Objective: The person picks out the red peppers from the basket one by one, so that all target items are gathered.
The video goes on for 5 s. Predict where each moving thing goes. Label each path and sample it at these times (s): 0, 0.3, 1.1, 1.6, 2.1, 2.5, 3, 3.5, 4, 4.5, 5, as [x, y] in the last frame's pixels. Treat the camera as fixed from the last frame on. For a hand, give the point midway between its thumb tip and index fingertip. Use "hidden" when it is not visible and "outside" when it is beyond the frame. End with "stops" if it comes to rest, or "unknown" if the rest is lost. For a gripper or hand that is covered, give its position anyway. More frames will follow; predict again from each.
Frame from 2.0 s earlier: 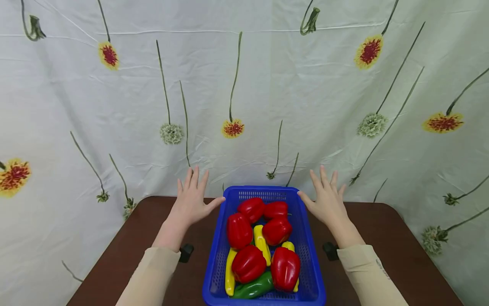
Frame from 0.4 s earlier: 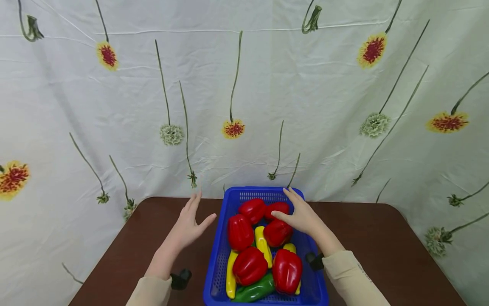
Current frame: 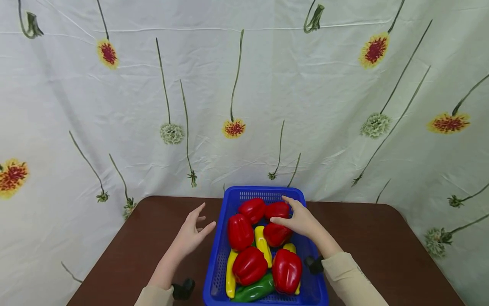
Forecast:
red bell pepper: [277, 233] [277, 233] [277, 233] [276, 235] [279, 223] [301, 203] [334, 217] [334, 233] [333, 233] [333, 238] [333, 238]
left hand: [201, 212] [204, 220] [210, 231] stops
right hand: [268, 208] [267, 215] [269, 227] [269, 230] [275, 218] [300, 202] [333, 218] [333, 237] [331, 239] [340, 231] [308, 232]

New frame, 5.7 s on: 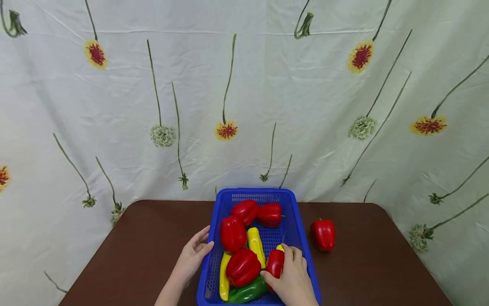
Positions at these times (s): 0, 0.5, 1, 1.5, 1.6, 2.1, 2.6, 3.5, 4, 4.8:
red bell pepper: [277, 268] [278, 268] [283, 250] [324, 222] [331, 222] [349, 221] [349, 230] stops
right hand: [262, 257] [266, 265] [273, 244] [318, 214] [326, 214] [347, 215] [347, 224] [345, 228] [350, 213] [286, 192]

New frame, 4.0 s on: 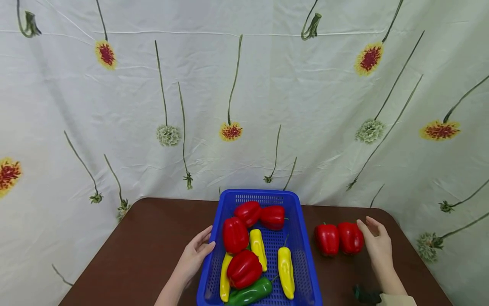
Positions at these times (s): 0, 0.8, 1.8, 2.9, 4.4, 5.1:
red bell pepper: [235, 235] [235, 235] [235, 235] [237, 232] [337, 242] [338, 269]
right hand: [355, 218] [290, 194] [230, 218] [229, 228] [333, 238] [331, 264]

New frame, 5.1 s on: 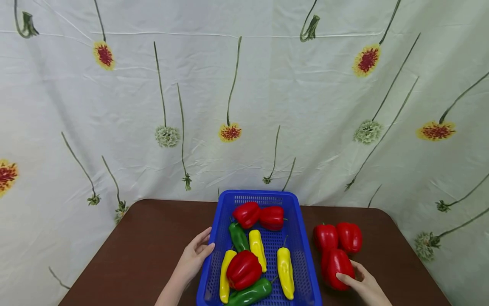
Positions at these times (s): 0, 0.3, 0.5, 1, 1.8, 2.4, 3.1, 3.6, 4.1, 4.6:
right hand: [330, 264] [330, 267] [330, 267] [331, 267] [332, 255] [319, 216] [262, 210] [235, 238] [229, 257] [231, 264]

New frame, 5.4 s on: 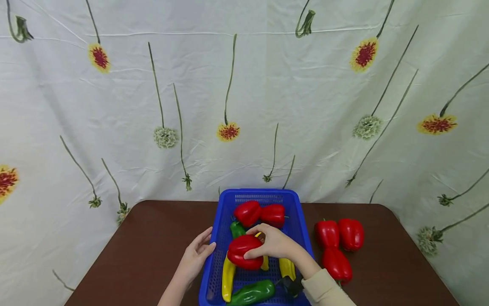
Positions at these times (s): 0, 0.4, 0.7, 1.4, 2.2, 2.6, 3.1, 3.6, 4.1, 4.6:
red bell pepper: [246, 252] [257, 232] [273, 223] [328, 222] [360, 247] [365, 260] [362, 266] stops
right hand: [237, 243] [250, 223] [267, 214] [324, 213] [359, 244] [362, 257] [358, 265] [360, 265] [365, 252] [353, 222]

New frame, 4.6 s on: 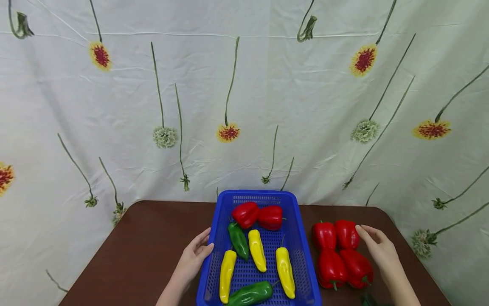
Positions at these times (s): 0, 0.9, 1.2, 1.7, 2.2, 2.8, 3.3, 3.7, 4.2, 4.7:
red bell pepper: [270, 218] [270, 218] [270, 218] [270, 218] [268, 216] [269, 217] [272, 215] [277, 210] [299, 211] [333, 235]
right hand: [350, 224] [288, 194] [272, 196] [256, 206] [257, 215] [261, 216] [264, 212] [272, 205] [296, 208] [331, 231]

